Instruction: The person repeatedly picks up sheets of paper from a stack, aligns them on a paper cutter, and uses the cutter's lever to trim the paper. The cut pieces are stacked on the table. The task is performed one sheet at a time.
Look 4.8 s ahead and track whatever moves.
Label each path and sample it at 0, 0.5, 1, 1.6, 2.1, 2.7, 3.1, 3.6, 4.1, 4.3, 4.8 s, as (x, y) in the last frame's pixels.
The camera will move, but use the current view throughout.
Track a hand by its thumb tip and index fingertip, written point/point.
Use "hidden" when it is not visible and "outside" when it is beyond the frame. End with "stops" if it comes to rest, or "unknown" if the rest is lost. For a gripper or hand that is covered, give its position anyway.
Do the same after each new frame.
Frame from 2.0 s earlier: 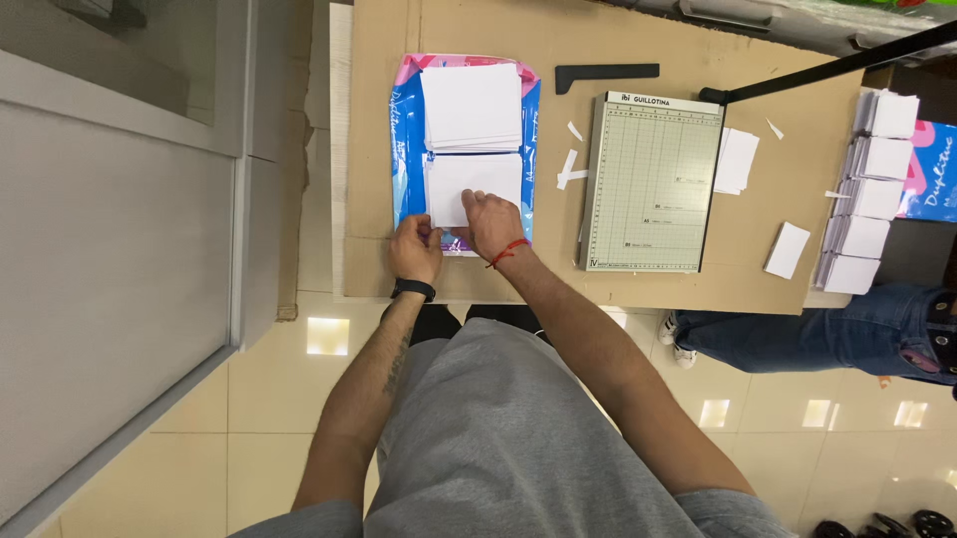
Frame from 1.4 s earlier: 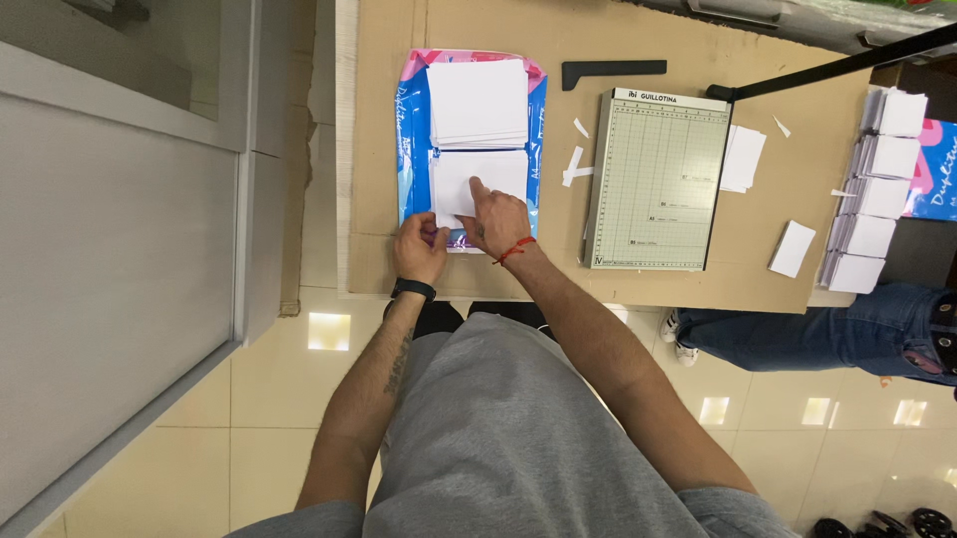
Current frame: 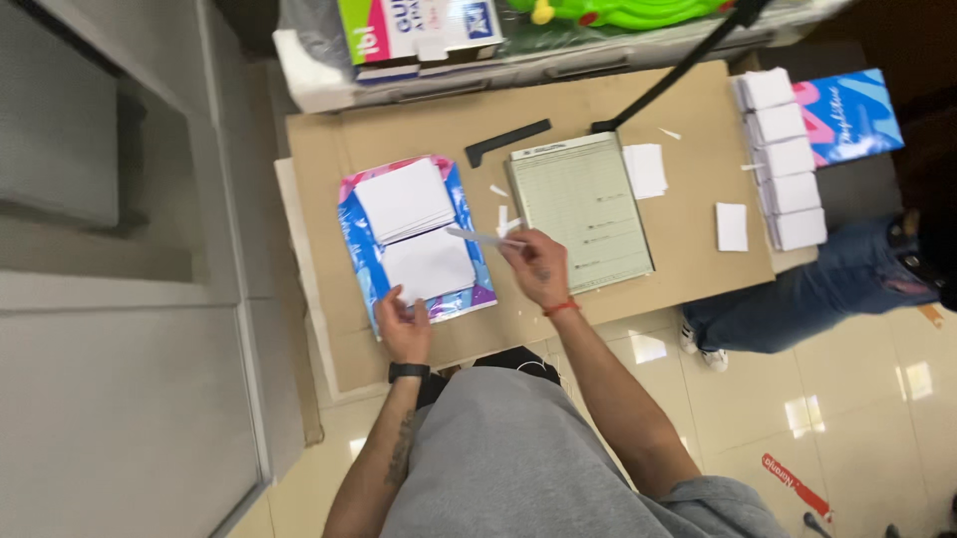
white paper sheet: (486, 239) (582, 282) (626, 250) (611, 240) (610, 223) (623, 182) stops
left hand: (421, 300)/(399, 283) (554, 291)/(554, 289) (592, 258)/(599, 247) (588, 248)/(587, 250) (585, 232)/(584, 233) (620, 196)/(617, 177) stops
right hand: (501, 246)/(502, 242) (612, 289)/(620, 282) (651, 247)/(652, 236) (631, 229)/(627, 224) (634, 213)/(632, 213) (635, 175)/(636, 179) stops

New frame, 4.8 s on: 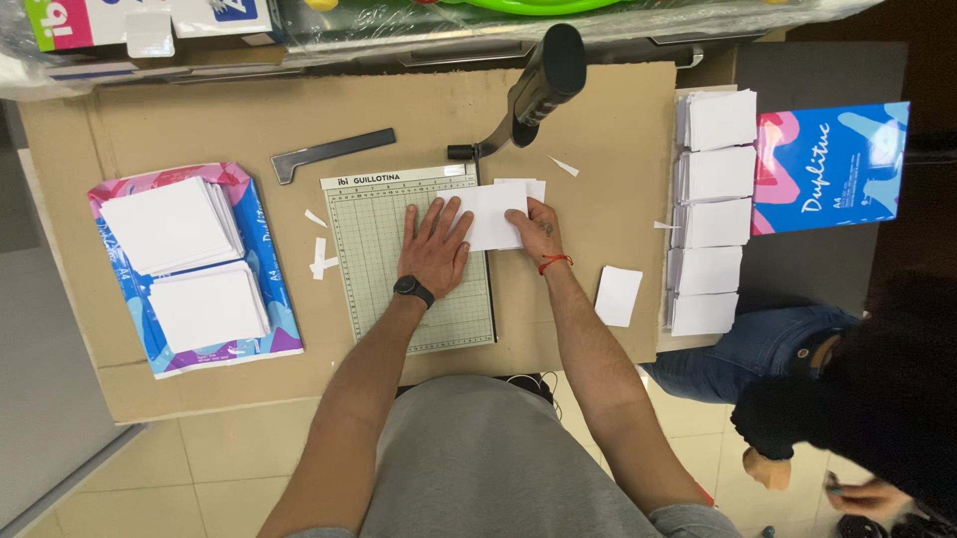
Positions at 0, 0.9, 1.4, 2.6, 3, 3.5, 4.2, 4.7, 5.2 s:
black paper cutter lever: (529, 99) (529, 99) (529, 99) (500, 263) (515, 221) (500, 62) stops
white paper sheet: (483, 217) (483, 219) (482, 213) (475, 220) (468, 212) (454, 208) (512, 202) hidden hidden
loose pile of cut white paper: (534, 191) (534, 191) (534, 191) (534, 191) (534, 191) (534, 191) (534, 191) (520, 208) (554, 336)
left hand: (469, 243)/(473, 213) (471, 244)/(473, 213) (469, 240)/(473, 207) (472, 242)/(482, 207) (470, 239)/(478, 203) (463, 233)/(469, 196) (462, 242)/(457, 202) (510, 230)/(526, 179) (548, 353)/(566, 315)
right hand: (501, 210)/(502, 210) (503, 211)/(505, 214) (524, 151)/(549, 119) (493, 379)/(509, 376) (522, 245)/(539, 267) (511, 91)/(535, 88) (530, 220)/(533, 221) (557, 338)/(553, 336) (563, 372)/(565, 364)

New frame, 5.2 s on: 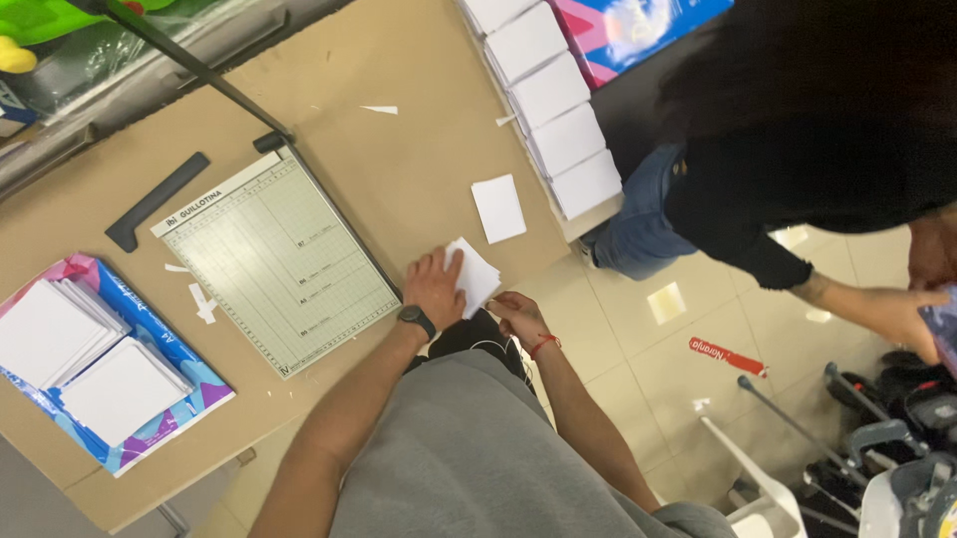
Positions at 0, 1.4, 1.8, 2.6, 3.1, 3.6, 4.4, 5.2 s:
loose pile of cut white paper: (470, 276) (311, 298) (317, 296) (489, 216) (504, 223) (522, 295) (301, 301) (300, 295)
small stack of white paper cards: (498, 208) (498, 208) (498, 208) (498, 208) (505, 224) (523, 296) (298, 304) (297, 298)
left hand: (460, 294)/(460, 251) (297, 306)/(300, 289) (312, 309)/(311, 294) (473, 207)/(480, 187) (490, 226)/(495, 191) (505, 297)/(498, 265) (284, 314)/(279, 296) (280, 301)/(285, 286)
right hand: (489, 305)/(494, 298) (333, 291)/(316, 281) (339, 288)/(328, 280) (493, 237)/(486, 254) (530, 268)/(528, 284) (532, 306)/(537, 295) (316, 292)/(300, 279) (304, 281)/(300, 278)

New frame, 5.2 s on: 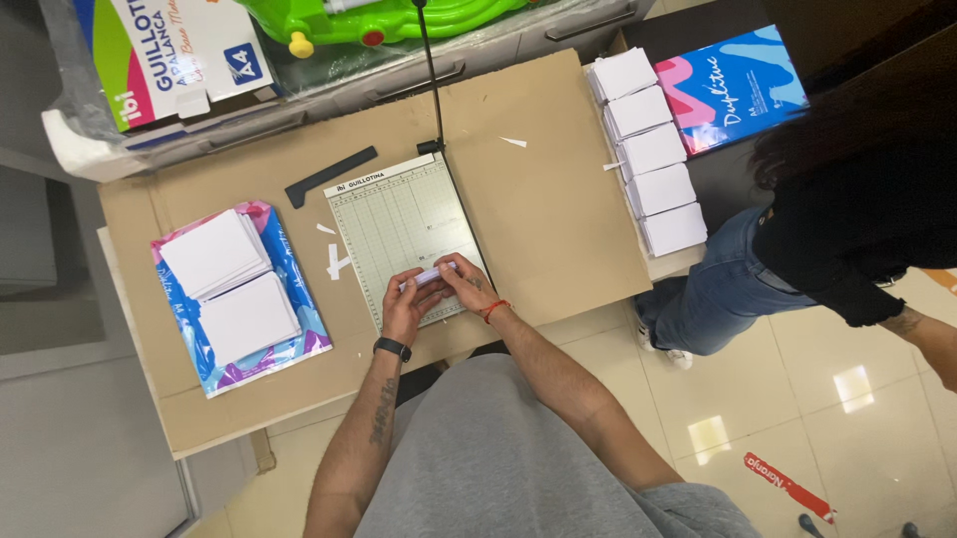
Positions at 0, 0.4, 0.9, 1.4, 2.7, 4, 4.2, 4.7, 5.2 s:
loose pile of cut white paper: (432, 275) (428, 279) (436, 283) (544, 254) (593, 234) stops
small stack of white paper cards: (432, 275) (428, 279) (437, 282) (545, 254) (593, 233) stops
left hand: (415, 276)/(419, 267) (426, 292)/(420, 268) (429, 290)/(428, 276) (535, 240)/(532, 226) (588, 220)/(582, 201) (230, 410)/(230, 399) (216, 392)/(200, 373) (229, 361)/(207, 355) (236, 355)/(222, 350)
right hand: (441, 263)/(434, 262) (442, 278)/(434, 264) (455, 287)/(461, 277) (555, 263)/(557, 263) (599, 244)/(619, 247) (280, 346)/(258, 326) (283, 343)/(264, 322) (286, 339)/(268, 317) (284, 337)/(266, 314)

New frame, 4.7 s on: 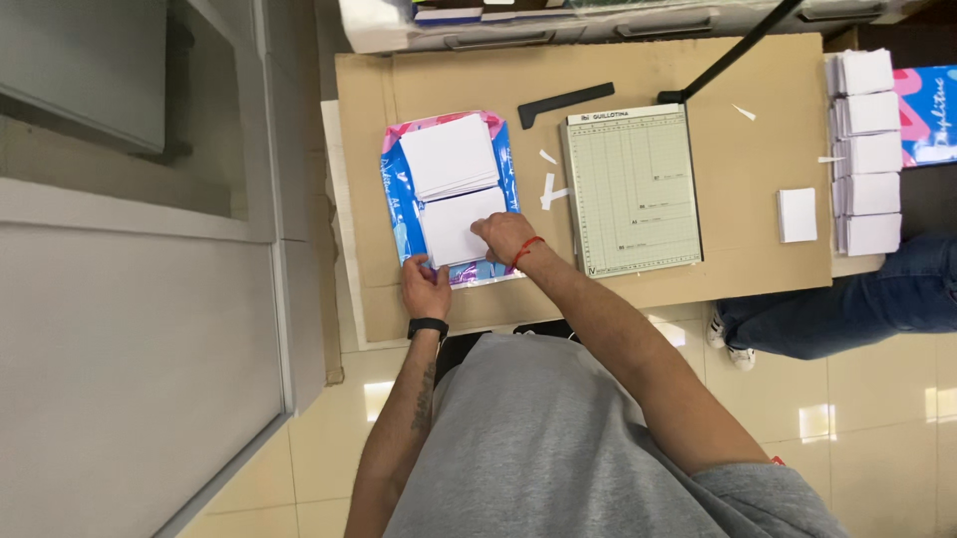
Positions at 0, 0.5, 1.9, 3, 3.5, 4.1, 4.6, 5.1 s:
white paper sheet: (464, 227) (464, 228) (469, 223) (610, 249) (690, 235) (693, 226) (706, 213) (725, 268)
left hand: (445, 267)/(426, 256) (447, 263)/(434, 255) (448, 262)/(428, 238) (575, 248)/(576, 245) (656, 237)/(659, 231) (664, 235)/(660, 221) (683, 229)/(679, 229) (692, 253)/(685, 259)
right hand: (491, 259)/(476, 232) (490, 256)/(474, 229) (473, 248)/(476, 221) (636, 255)/(648, 243) (711, 239)/(713, 230) (706, 224)/(702, 218) (720, 234)/(718, 240) (742, 249)/(737, 252)

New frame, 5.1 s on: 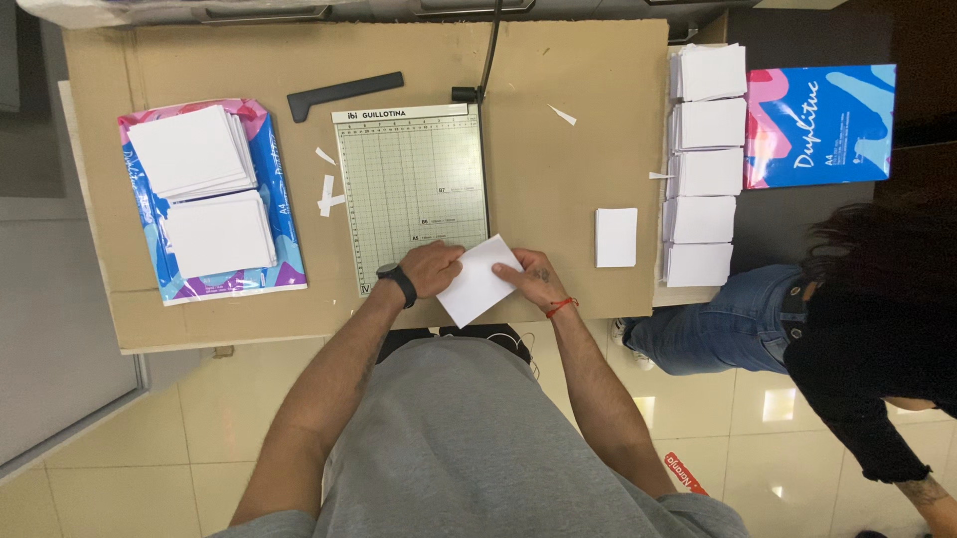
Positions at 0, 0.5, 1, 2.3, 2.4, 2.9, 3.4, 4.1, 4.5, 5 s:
black paper cutter lever: (490, 45) (490, 45) (490, 45) (490, 45) (490, 45) (511, 45) (492, 218) outside stops
white paper sheet: (478, 281) (476, 165) (482, 164) (485, 158) (486, 157) (490, 155) (470, 165) (474, 151) (475, 158) (503, 164)
left hand: (461, 259)/(464, 263) (464, 188)/(471, 162) (467, 185)/(474, 159) (469, 183)/(477, 154) (472, 182)/(481, 153) (475, 180)/(486, 147) (469, 185)/(478, 152) (476, 178)/(484, 147) (469, 176)/(476, 147) (461, 190)/(467, 158)
right hand: (489, 263)/(491, 264) (495, 164)/(499, 167) (495, 157)/(498, 161) (539, 108)/(539, 115) (548, 49)/(554, 34) outside (486, 328)/(500, 343) outside (512, 158)/(514, 161) (515, 176)/(518, 175)

